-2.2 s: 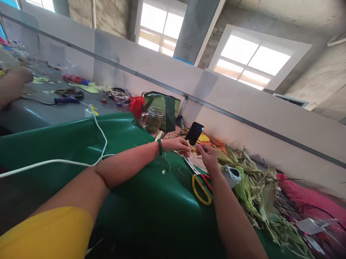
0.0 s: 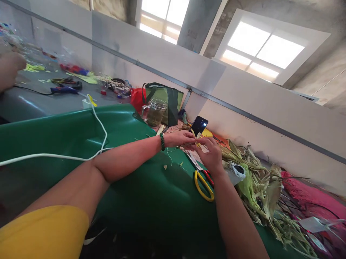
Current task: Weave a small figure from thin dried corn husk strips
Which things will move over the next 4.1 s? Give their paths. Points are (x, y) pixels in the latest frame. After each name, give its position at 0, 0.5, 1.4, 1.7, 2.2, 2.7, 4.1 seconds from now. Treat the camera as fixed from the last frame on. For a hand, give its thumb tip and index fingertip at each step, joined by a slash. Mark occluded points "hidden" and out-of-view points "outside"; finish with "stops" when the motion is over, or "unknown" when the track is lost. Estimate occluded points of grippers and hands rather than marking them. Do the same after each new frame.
small woven corn husk figure: (196, 140) (199, 141) (207, 138) (208, 138) (198, 140) stops
left hand: (201, 142)/(196, 144) (202, 148)/(198, 149) (206, 153)/(196, 152) (202, 157)/(199, 155) (201, 146)/(198, 145) stops
right hand: (195, 144)/(195, 143) (200, 140)/(202, 138) (213, 135)/(212, 141) (213, 136)/(212, 141) (200, 140)/(202, 135) (201, 137)/(201, 143) (202, 138)/(200, 143)

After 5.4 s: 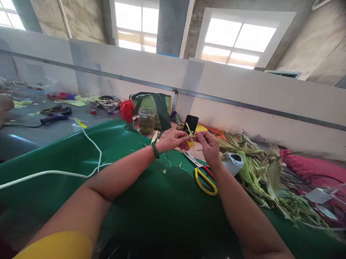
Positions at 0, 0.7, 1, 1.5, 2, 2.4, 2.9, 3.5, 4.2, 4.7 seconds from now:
left hand: (194, 139)/(189, 141) (191, 143)/(190, 150) (193, 144)/(190, 150) (194, 144)/(195, 139) (192, 136)/(190, 140) (192, 137)/(188, 141) (191, 139)/(187, 135) (194, 141)/(189, 146) (192, 135)/(191, 138) (183, 121)/(189, 129)
right hand: (197, 133)/(196, 135) (190, 138)/(192, 143) (190, 138)/(190, 144) (191, 137)/(193, 141) (192, 137)/(189, 146) (185, 144)/(188, 154) (197, 133)/(196, 139) (190, 138)/(193, 141) (182, 142)/(184, 148) (190, 138)/(189, 141)

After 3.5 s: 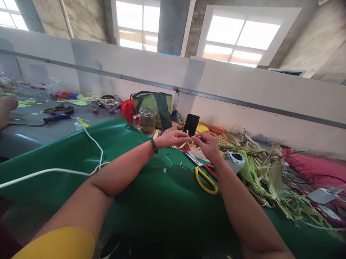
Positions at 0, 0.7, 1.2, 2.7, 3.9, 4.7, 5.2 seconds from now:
small woven corn husk figure: (190, 140) (187, 135) (190, 131) (187, 136) (186, 136) (187, 140) (189, 140)
left hand: (194, 140)/(189, 145) (192, 134)/(192, 137) (183, 119)/(190, 128) (192, 138)/(188, 139) (189, 138)/(187, 139) (187, 141)/(189, 141) (188, 143)/(192, 143)
right hand: (191, 137)/(193, 140) (183, 141)/(185, 147) (190, 137)/(189, 140) (190, 137)/(190, 139) (188, 142)/(188, 146) (187, 145)/(186, 138) (190, 138)/(190, 140)

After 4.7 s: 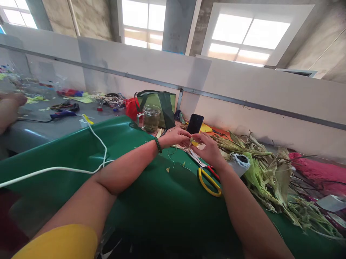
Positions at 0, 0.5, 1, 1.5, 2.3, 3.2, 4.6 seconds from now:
small woven corn husk figure: (191, 140) (193, 140) (193, 140) (195, 140) (194, 142) (195, 141) (184, 164)
left hand: (191, 141)/(193, 141) (192, 143)/(196, 143) (194, 140)/(194, 140) (195, 145)/(196, 143) (191, 145)/(194, 145) (176, 116)/(176, 115) (193, 141)/(188, 141)
right hand: (191, 145)/(190, 138) (194, 138)/(194, 140) (187, 150)/(192, 138) (193, 139)/(198, 143) (194, 140)/(195, 141) (198, 141)/(197, 134) (190, 140)/(193, 146)

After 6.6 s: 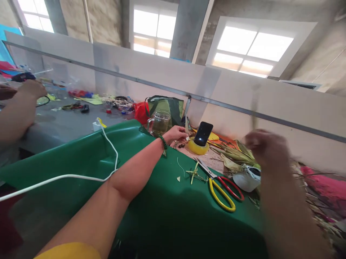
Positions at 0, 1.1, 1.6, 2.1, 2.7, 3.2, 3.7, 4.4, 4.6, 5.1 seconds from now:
long tapered corn husk strip: (187, 124) (200, 134) (204, 133) (204, 132) (205, 133) (207, 133) (199, 138) (200, 136) (200, 133) (205, 135)
left hand: (187, 136)/(186, 138) (205, 148)/(198, 151) (208, 148)/(201, 151) (207, 146)/(202, 149) (210, 146)/(202, 150) (213, 148)/(206, 149) (201, 148)/(201, 151) (204, 150)/(199, 152) (203, 150)/(199, 151) (205, 152)/(201, 154)
right hand: (252, 132)/(251, 144) (202, 153)/(200, 155) (201, 153)/(211, 152) (202, 152)/(203, 151) (203, 151)/(209, 147) (205, 149)/(208, 150) (200, 151)/(199, 152) stops

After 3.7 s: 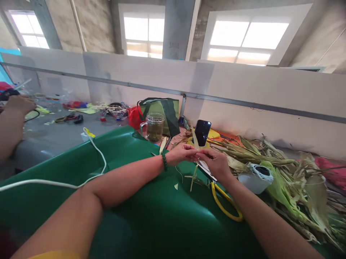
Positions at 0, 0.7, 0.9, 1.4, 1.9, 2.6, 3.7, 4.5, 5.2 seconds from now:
long tapered corn husk strip: (195, 137) (195, 135) (196, 133) (201, 134) (197, 135) (197, 135) (204, 134) (194, 138) (200, 135)
left hand: (198, 149)/(199, 152) (201, 151)/(196, 153) (200, 151)/(196, 152) (203, 153)/(199, 156) (205, 154)/(200, 157) (203, 154)/(197, 155) stops
right hand: (197, 152)/(196, 154) (195, 154)/(200, 154) (198, 153)/(198, 153) (197, 154)/(199, 154) (197, 155)/(204, 153) (198, 152)/(202, 156) (201, 154)/(200, 157) (202, 157)/(195, 157) (199, 157)/(199, 160)

